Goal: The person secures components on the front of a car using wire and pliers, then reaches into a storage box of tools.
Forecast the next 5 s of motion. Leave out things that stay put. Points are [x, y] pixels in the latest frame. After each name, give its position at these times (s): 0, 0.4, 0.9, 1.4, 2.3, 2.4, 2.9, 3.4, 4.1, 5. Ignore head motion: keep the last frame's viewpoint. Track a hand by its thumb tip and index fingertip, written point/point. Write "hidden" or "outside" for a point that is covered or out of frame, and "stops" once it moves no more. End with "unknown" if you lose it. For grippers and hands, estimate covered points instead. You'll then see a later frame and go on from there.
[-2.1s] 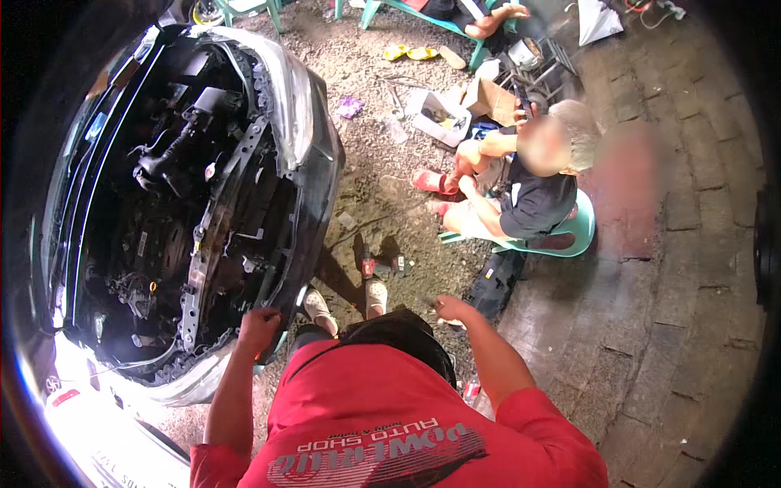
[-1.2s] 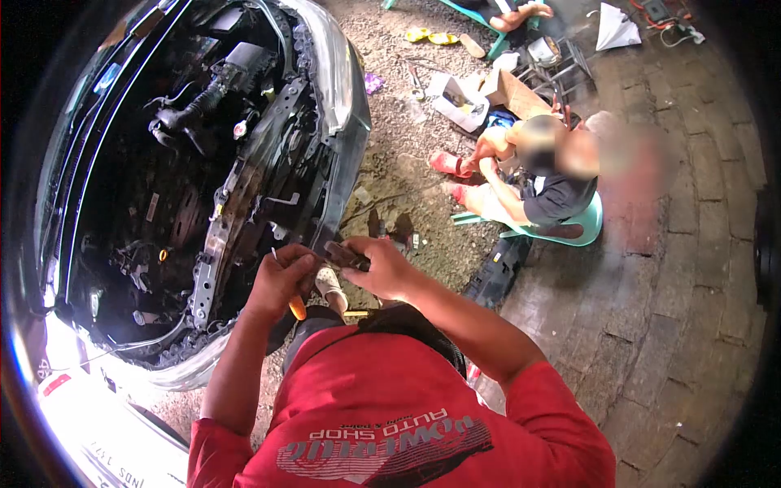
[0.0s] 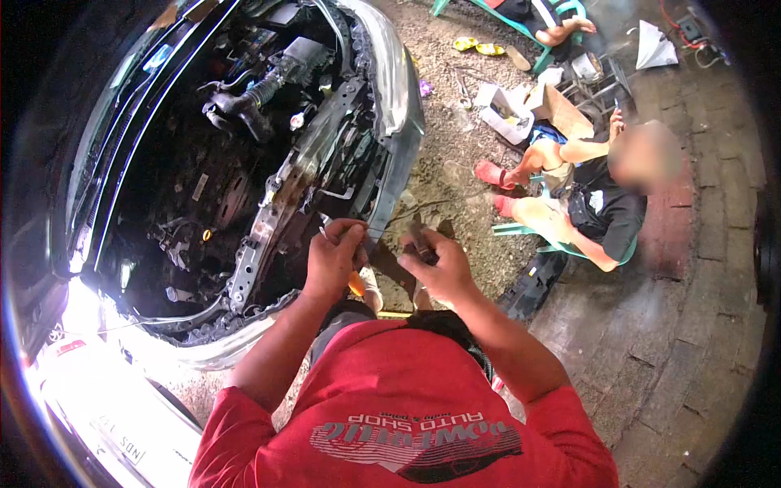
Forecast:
red-handled pliers: [422, 245] [414, 250] [410, 256] [409, 253] [459, 290] [457, 292] [462, 295] [497, 278] hidden [399, 257]
orange-handled screwdriver: [351, 279] [358, 281] [362, 287] [345, 287] [322, 301] [322, 302] [321, 301] [314, 295] hidden [347, 274]
left hand: [360, 228]/[366, 230] [366, 228]/[374, 230] [371, 231]/[378, 239] [353, 237]/[360, 242] [341, 261]/[343, 265] [341, 261]/[343, 266] [339, 262]/[340, 264] [336, 249]/[334, 248] [346, 246]/[345, 242] [378, 260]/[374, 245]
right hand: [401, 260]/[408, 249] [404, 258]/[408, 244] [403, 262]/[404, 249] [404, 267]/[408, 251] [453, 305]/[461, 298] [454, 306]/[460, 299] [455, 309]/[465, 301] [491, 282]/[488, 279] [489, 339]/[485, 327] [383, 244]/[381, 246]

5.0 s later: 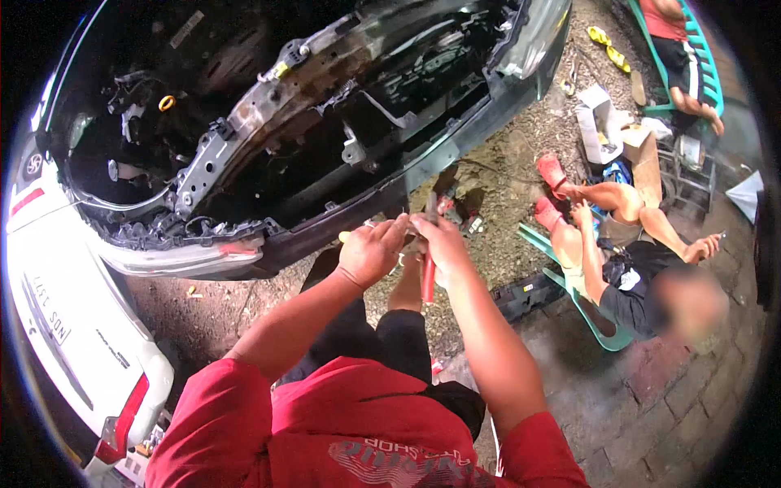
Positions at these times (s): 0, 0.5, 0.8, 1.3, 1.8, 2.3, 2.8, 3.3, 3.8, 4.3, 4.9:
red-handled pliers: [430, 250] [418, 227] [417, 216] [412, 211] [407, 210] [403, 210] [409, 211] [431, 209] [421, 241] [420, 255] [456, 234]
orange-handled screwdriver: [345, 237] [362, 250] [370, 257] [386, 248] [387, 248] [380, 255] [380, 258] [377, 267] [373, 277] [368, 290] [389, 277]
short bent wire: hidden [389, 196] [392, 199] [390, 194] [387, 196] [385, 194] [388, 196] [388, 203] [370, 242] [388, 252] [393, 215]
left hand: [399, 239]/[405, 215] [394, 226]/[391, 199] [385, 209]/[387, 211] [392, 200]/[394, 200] [388, 202]/[392, 199] [383, 203]/[389, 206] [386, 206]/[392, 207] [384, 213]/[388, 207] [362, 251]/[375, 251] [379, 259]/[395, 256] [393, 224]/[397, 222]
right hand: [417, 220]/[412, 219] [403, 210]/[400, 208] [403, 206]/[403, 202] [398, 206]/[399, 200] [393, 206]/[395, 201] [389, 208]/[393, 202] [393, 212]/[399, 205] [430, 221]/[415, 200] [436, 251]/[405, 224] [424, 271]/[409, 243] [459, 252]/[456, 235]

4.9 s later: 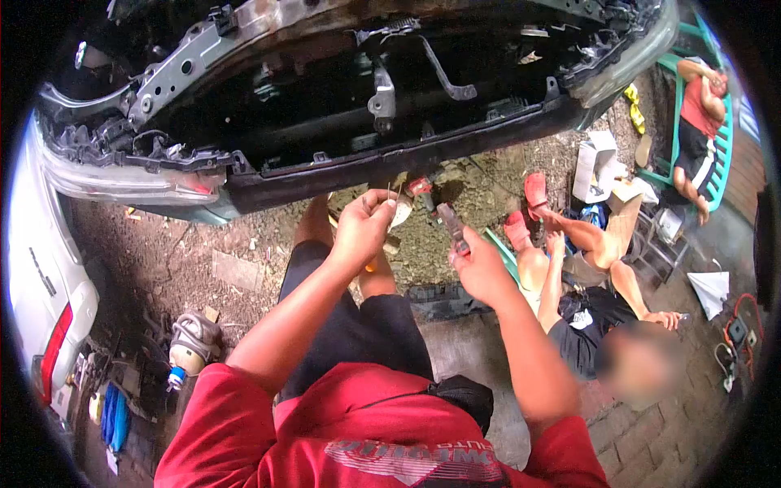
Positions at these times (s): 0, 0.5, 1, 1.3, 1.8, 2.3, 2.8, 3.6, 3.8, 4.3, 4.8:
red-handled pliers: [456, 235] [438, 242] [440, 236] [444, 211] [436, 195] [426, 186] [431, 189] [421, 181] [420, 183] [431, 204] [424, 231]
orange-handled screwdriver: [370, 264] [381, 231] [386, 225] [384, 228] [377, 228] [392, 220] [392, 220] [393, 217] [391, 219] [371, 248] [367, 268]
short bent wire: [394, 192] [391, 161] [388, 159] [388, 159] [388, 160] [391, 158] [391, 157] [389, 156] [388, 158] [404, 188] hidden
left hand: [392, 203]/[395, 201] [394, 174]/[394, 172] [393, 171]/[394, 171] [392, 170]/[394, 171] [393, 173]/[394, 171] [399, 168]/[400, 167] [399, 168]/[399, 166] [399, 166]/[401, 166] [399, 167]/[401, 167] [400, 202]/[401, 195] [387, 225]/[394, 215]
right hand: [454, 256]/[454, 236] [436, 265]/[438, 250] [438, 260]/[439, 236] [448, 235]/[448, 210] [440, 211]/[437, 193] [432, 206]/[427, 187] [434, 211]/[430, 192] [431, 204]/[421, 190] [426, 205]/[418, 190] [441, 227]/[437, 208] [435, 255]/[419, 228]

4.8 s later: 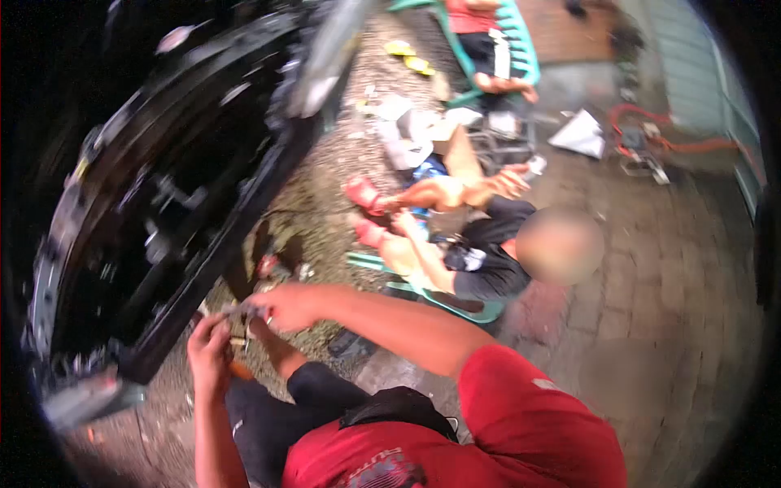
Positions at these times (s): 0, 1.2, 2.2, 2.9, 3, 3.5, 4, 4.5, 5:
red-handled pliers: [254, 311] [297, 318] [288, 341] [279, 334] [268, 327] [248, 313] [225, 286] [214, 261] [209, 250]
orange-handled screwdriver: [237, 366] [266, 400] [250, 400] [258, 400] [255, 392] [247, 354] [239, 343] [227, 333] hidden
short bent wire: hidden hidden [261, 351] [251, 346] [250, 337] [234, 319] [218, 299] [211, 284] [200, 273]
left hand: [225, 327]/[227, 315] [266, 357]/[266, 347] [268, 363]/[272, 359] [264, 357]/[265, 360] [259, 347]/[262, 349] [225, 307]/[228, 307] [215, 293]/[220, 298] [210, 287]/[211, 287] [199, 292]/[189, 283]
right hand: [273, 322]/[250, 311] [319, 331]/[303, 317] [306, 346]/[278, 333] [294, 330]/[288, 320] [293, 323]/[278, 310] [253, 328]/[249, 307] [221, 303]/[219, 292] [209, 277]/[214, 268] [206, 263]/[214, 255]

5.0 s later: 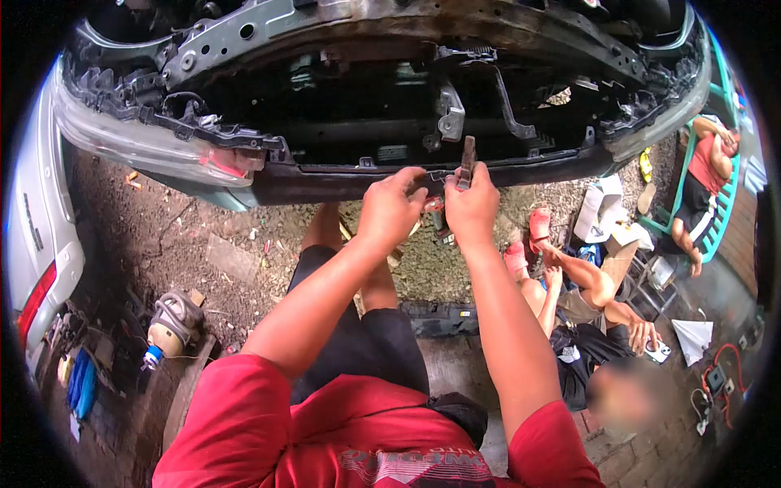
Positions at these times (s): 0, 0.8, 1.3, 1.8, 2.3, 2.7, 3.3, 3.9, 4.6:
red-handled pliers: [466, 168] [453, 165] stops

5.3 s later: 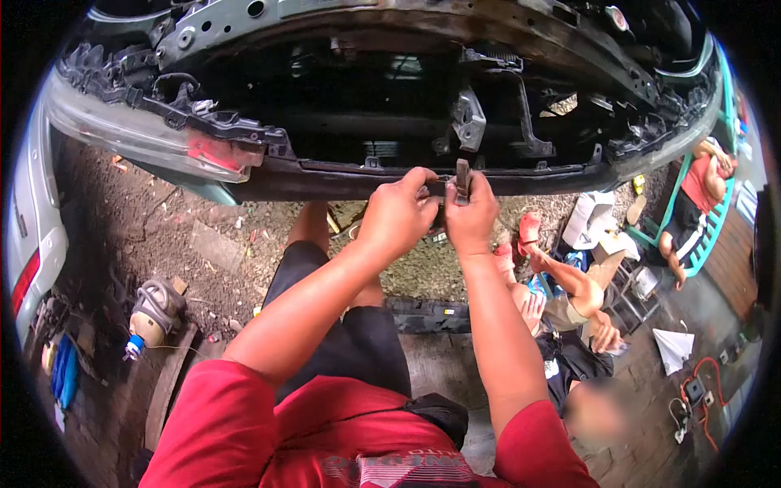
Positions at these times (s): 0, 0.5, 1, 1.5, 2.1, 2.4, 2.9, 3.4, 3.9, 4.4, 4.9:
red-handled pliers: [463, 185] [461, 184] [480, 205] [474, 221] [480, 224] [480, 223] [481, 221] [479, 217] [468, 234] [476, 261] [482, 265]
orange-handled screwdriver: hidden hidden hidden hidden hidden hidden hidden hidden hidden [423, 278] [421, 295]
short bent wire: [437, 185] [442, 184] [447, 183] [452, 182] [453, 182] [455, 179] [456, 182] [456, 184] [440, 181] [461, 245] [469, 257]
left hand: [435, 199]/[429, 177] [452, 187]/[446, 181] [456, 168]/[447, 173] [455, 207]/[455, 193] [457, 200]/[452, 189] [456, 190]/[452, 183] [454, 171]/[444, 176] [456, 208]/[454, 193] [439, 184]/[431, 185] [450, 263]/[457, 254] [449, 284]/[459, 276]
right hand: [451, 186]/[461, 182] [451, 187]/[461, 178] [464, 208]/[470, 203] [464, 225]/[471, 215] [472, 227]/[479, 222] [471, 227]/[479, 221] [473, 227]/[481, 220] [468, 224]/[474, 214] [461, 251]/[463, 229] [471, 284]/[459, 254] [493, 287]/[480, 252]

